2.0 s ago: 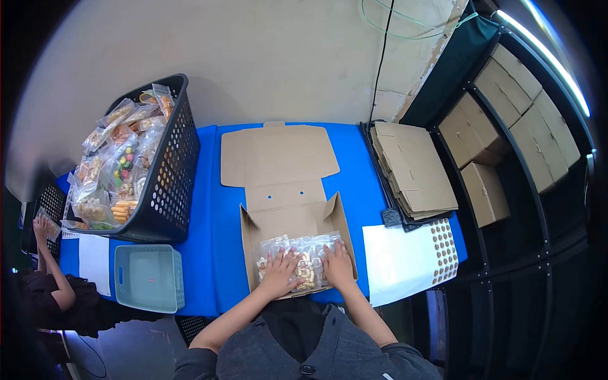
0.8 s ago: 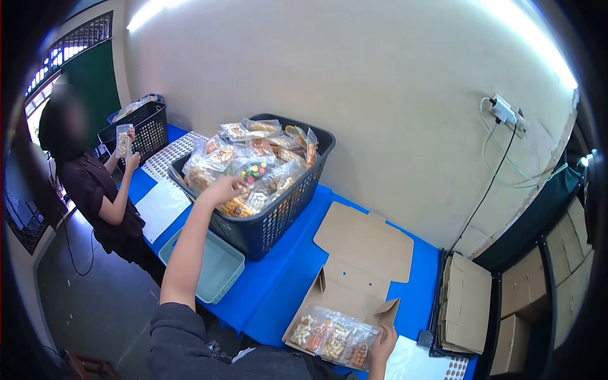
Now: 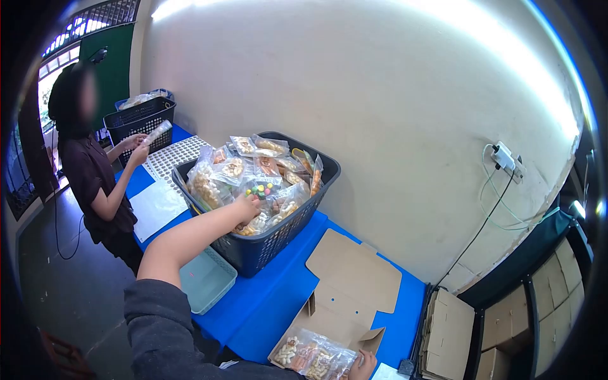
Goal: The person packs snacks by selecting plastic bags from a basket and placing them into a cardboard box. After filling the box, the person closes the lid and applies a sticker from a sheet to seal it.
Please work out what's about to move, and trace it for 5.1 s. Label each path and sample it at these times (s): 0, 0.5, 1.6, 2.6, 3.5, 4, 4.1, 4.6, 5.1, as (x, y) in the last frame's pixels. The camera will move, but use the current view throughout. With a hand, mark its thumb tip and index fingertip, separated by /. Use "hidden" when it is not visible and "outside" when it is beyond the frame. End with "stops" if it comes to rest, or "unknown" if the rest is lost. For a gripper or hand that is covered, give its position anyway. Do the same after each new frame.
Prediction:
clear bag of white snacks: (255, 210) (253, 205) (301, 322) (350, 342) (354, 345) (347, 341) (349, 345) (333, 355) (346, 343)
left hand: (251, 219)/(255, 218) (255, 215)/(251, 196) (323, 300)/(321, 313) (341, 343)/(341, 340) (344, 357)/(343, 342) (344, 350)/(340, 341) (343, 358)/(340, 345) (337, 344)/(335, 343) (333, 346)/(335, 324)
right hand: (359, 357)/(361, 350) (360, 356)/(363, 349) (340, 345)/(337, 342) (351, 346)/(354, 335) (352, 345)/(346, 343) (350, 345)/(344, 340) (352, 344)/(348, 339) (344, 349)/(338, 346) (364, 348)/(352, 337)

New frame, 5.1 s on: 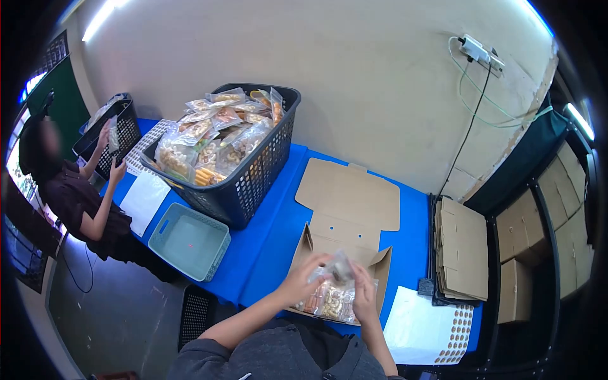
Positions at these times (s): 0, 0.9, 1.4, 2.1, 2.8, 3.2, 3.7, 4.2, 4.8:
clear bag of white snacks: (340, 270) (345, 271) (328, 285) (340, 271) (333, 284) (334, 257) (320, 287) (326, 269) (328, 278)
left hand: (328, 276)/(326, 251) (325, 285)/(337, 260) (329, 277)/(329, 275) (329, 274)/(324, 247) (328, 275)/(337, 266) (321, 269)/(323, 248) (317, 272)/(328, 272) (324, 274)/(327, 268) (321, 290)/(324, 268)
right hand: (362, 273)/(347, 262) (362, 275)/(354, 271) (336, 276)/(352, 259) (349, 269)/(348, 259) (345, 273)/(343, 269) (346, 265)/(343, 258) (334, 268)/(331, 264) (338, 273)/(348, 255) (354, 271)/(350, 273)

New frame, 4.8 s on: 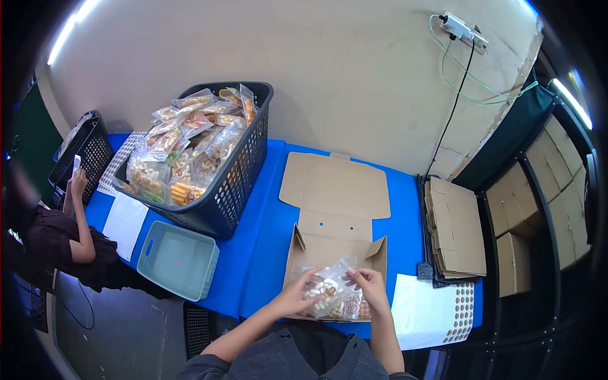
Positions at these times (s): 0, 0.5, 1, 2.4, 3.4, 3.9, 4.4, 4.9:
clear bag of white snacks: (329, 289) (319, 248) (316, 253) (321, 259) stops
clear bag of pale yellow snacks: (148, 178) (148, 178) (148, 178) (308, 277) (324, 271) (328, 276) (337, 274) (334, 269)
left hand: (321, 296)/(322, 272) (208, 228)/(212, 223) (159, 190)/(156, 177) (301, 271)/(298, 262) (317, 281)/(318, 267) (323, 287)/(321, 275) (333, 295)/(328, 275) (336, 290)/(328, 263)
right hand: (353, 271)/(349, 274) (336, 250)/(337, 248) (337, 258)/(339, 249) (307, 275)/(298, 271) (334, 284)/(330, 275) (334, 287)/(332, 280) (339, 281)/(338, 272) (340, 279)/(339, 270)

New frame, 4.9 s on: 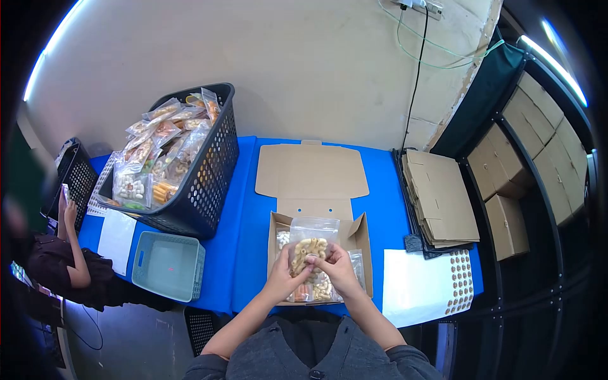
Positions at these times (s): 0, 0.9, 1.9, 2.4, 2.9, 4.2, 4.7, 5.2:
clear bag of pale yellow snacks: (311, 250) (310, 276) (315, 273) (324, 260) (301, 268) (312, 268) (306, 282) (307, 278)
left hand: (312, 269)/(300, 243) (290, 257)/(296, 251) (306, 263)/(311, 262) (288, 256)/(292, 243) (300, 265)/(302, 257) (293, 263)/(293, 243) (306, 272)/(307, 261) (306, 277)/(309, 266)
right hand: (312, 256)/(311, 248) (325, 255)/(313, 256) (324, 253)/(322, 255) (331, 246)/(329, 245) (310, 258)/(316, 239) (342, 248)/(336, 242) (308, 260)/(323, 238) (326, 254)/(311, 255)

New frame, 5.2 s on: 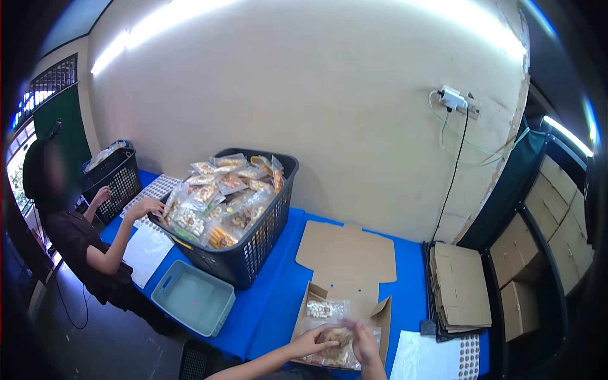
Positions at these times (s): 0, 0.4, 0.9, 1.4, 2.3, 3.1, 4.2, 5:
clear bag of pale yellow snacks: (338, 338) (339, 319) (357, 316) (329, 305) stops
clear bag of multicolored candies: hidden hidden hidden hidden hidden (316, 297) (339, 327) (341, 333)
left hand: (334, 339)/(337, 331) (326, 324)/(328, 316) (307, 310)/(315, 299) (197, 240)/(204, 236) (231, 216)/(233, 189) (305, 292)/(301, 294) (335, 331)/(339, 321) (335, 326)/(337, 328)
right hand: (356, 323)/(342, 322) (339, 327)/(339, 320) (371, 310)/(374, 307) (344, 305)/(354, 300) (371, 306)/(369, 306) (359, 332)/(367, 308) (347, 331)/(339, 326) (349, 330)/(340, 330)

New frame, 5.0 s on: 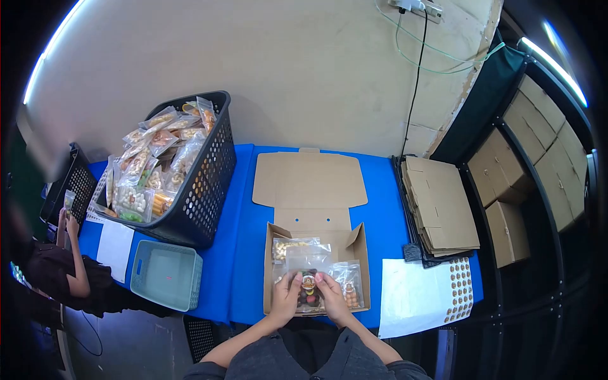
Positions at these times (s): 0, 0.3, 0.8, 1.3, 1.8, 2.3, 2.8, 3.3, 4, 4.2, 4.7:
clear bag of multicolored candies: (308, 281) (305, 282) (310, 284) (310, 282) (307, 283) (304, 283) (305, 284) (312, 277) (327, 273) (309, 283) (323, 293)
left hand: (299, 276)/(304, 276) (298, 276)/(302, 277) (301, 277)/(304, 273) (311, 295)/(307, 278) (306, 287)/(307, 275) (305, 285)/(302, 279) (284, 273)/(288, 267) (314, 294)/(316, 282) (291, 282)/(290, 256) (313, 294)/(304, 264) (302, 284)/(311, 279)
right hand: (316, 278)/(307, 278) (312, 278)/(304, 280) (314, 281)/(308, 282) (314, 281)/(308, 283) (316, 279)/(308, 278) (311, 282)/(309, 279) (329, 269)/(315, 269) (305, 283)/(323, 254) (338, 266)/(326, 262) (311, 281)/(304, 267) (335, 267)/(329, 268)

